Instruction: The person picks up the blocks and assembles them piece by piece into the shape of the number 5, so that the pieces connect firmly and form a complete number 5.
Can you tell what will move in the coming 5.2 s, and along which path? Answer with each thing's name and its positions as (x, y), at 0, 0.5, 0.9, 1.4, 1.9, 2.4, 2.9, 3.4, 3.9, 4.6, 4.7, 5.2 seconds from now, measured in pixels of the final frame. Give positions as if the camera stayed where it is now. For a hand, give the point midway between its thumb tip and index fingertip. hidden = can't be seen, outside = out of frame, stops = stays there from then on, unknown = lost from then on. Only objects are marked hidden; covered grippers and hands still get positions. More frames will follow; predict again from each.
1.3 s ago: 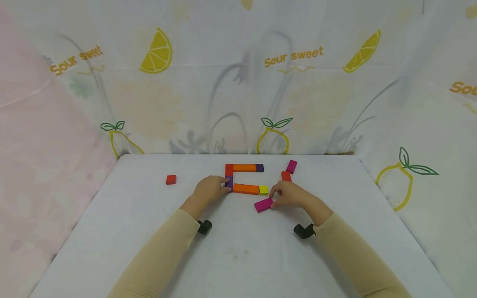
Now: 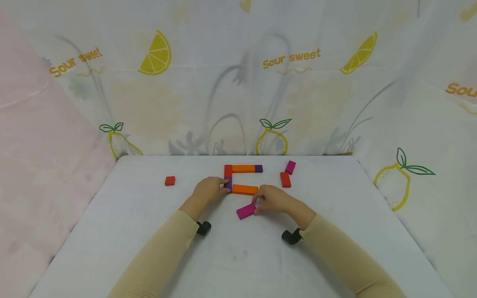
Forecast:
red rectangular block: (285, 180) (285, 180) (285, 180) (285, 179) (285, 181) (282, 188) (278, 195) (272, 202) (268, 205) stops
right hand: (249, 209) (265, 187) (279, 181) (281, 180) (281, 182) (278, 188) (274, 196) (268, 204) (264, 206) stops

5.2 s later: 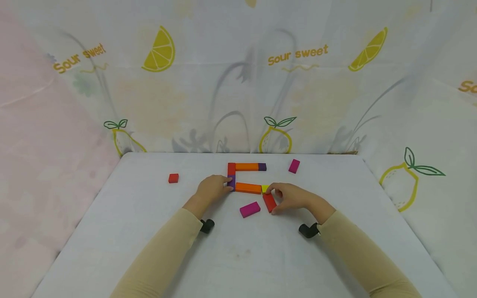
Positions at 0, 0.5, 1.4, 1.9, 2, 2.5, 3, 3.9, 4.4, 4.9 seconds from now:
left hand: (228, 185) (227, 185) (228, 185) (228, 185) (228, 185) (227, 185) (227, 186) (242, 209) (243, 212) (242, 214)
right hand: (265, 204) (265, 204) (266, 204) (266, 204) (266, 204) (270, 198) (282, 184) (291, 166) stops

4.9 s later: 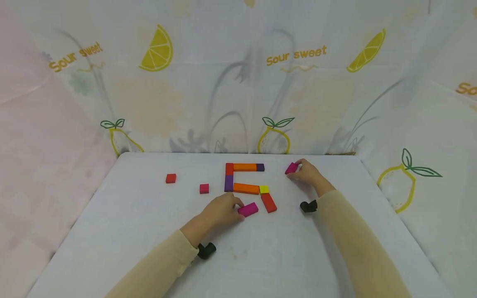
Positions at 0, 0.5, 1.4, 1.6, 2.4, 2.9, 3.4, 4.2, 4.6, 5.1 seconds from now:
magenta rectangular block: (248, 210) (247, 212) (241, 221) (240, 224) (242, 231) (245, 232) stops
magenta rectangular block: (291, 169) (290, 176) (279, 198) (277, 203) (269, 219) stops
left hand: (239, 215) (237, 217) (231, 226) (230, 228) (231, 234) (233, 234) stops
right hand: (289, 170) (287, 178) (276, 200) (273, 205) (265, 223) (264, 226) stops

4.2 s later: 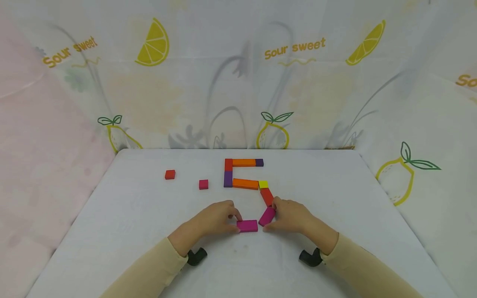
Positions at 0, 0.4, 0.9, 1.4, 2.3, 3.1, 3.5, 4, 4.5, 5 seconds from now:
left hand: (237, 228) (237, 228) (237, 228) (237, 228) (236, 228) (236, 227) (235, 227) (235, 227) (235, 226) (225, 209)

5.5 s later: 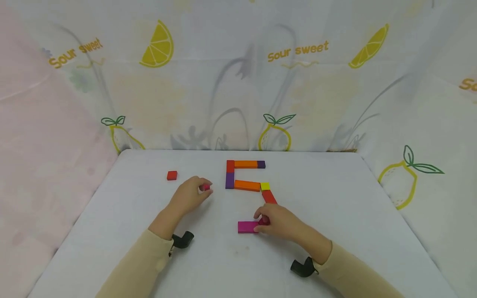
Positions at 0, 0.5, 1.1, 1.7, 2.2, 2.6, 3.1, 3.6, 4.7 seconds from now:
pink square block: (205, 187) (205, 186) (205, 186) (209, 195) (217, 213) (223, 221) (230, 225) stops
left hand: (207, 190) (201, 185) (200, 185) (204, 196) (213, 215) (219, 222) (225, 226) (227, 227) (212, 209)

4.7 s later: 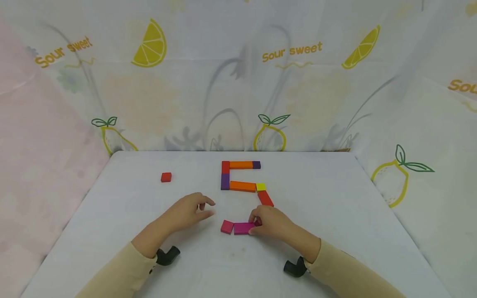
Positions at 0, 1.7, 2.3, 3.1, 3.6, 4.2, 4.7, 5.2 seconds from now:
red square block: (166, 177) (167, 178) (171, 183) (190, 195) (202, 206) (211, 214) (213, 218) (213, 219)
left hand: (208, 211) (163, 180) (167, 185) (185, 199) (197, 211) (206, 219) (208, 223) (210, 220)

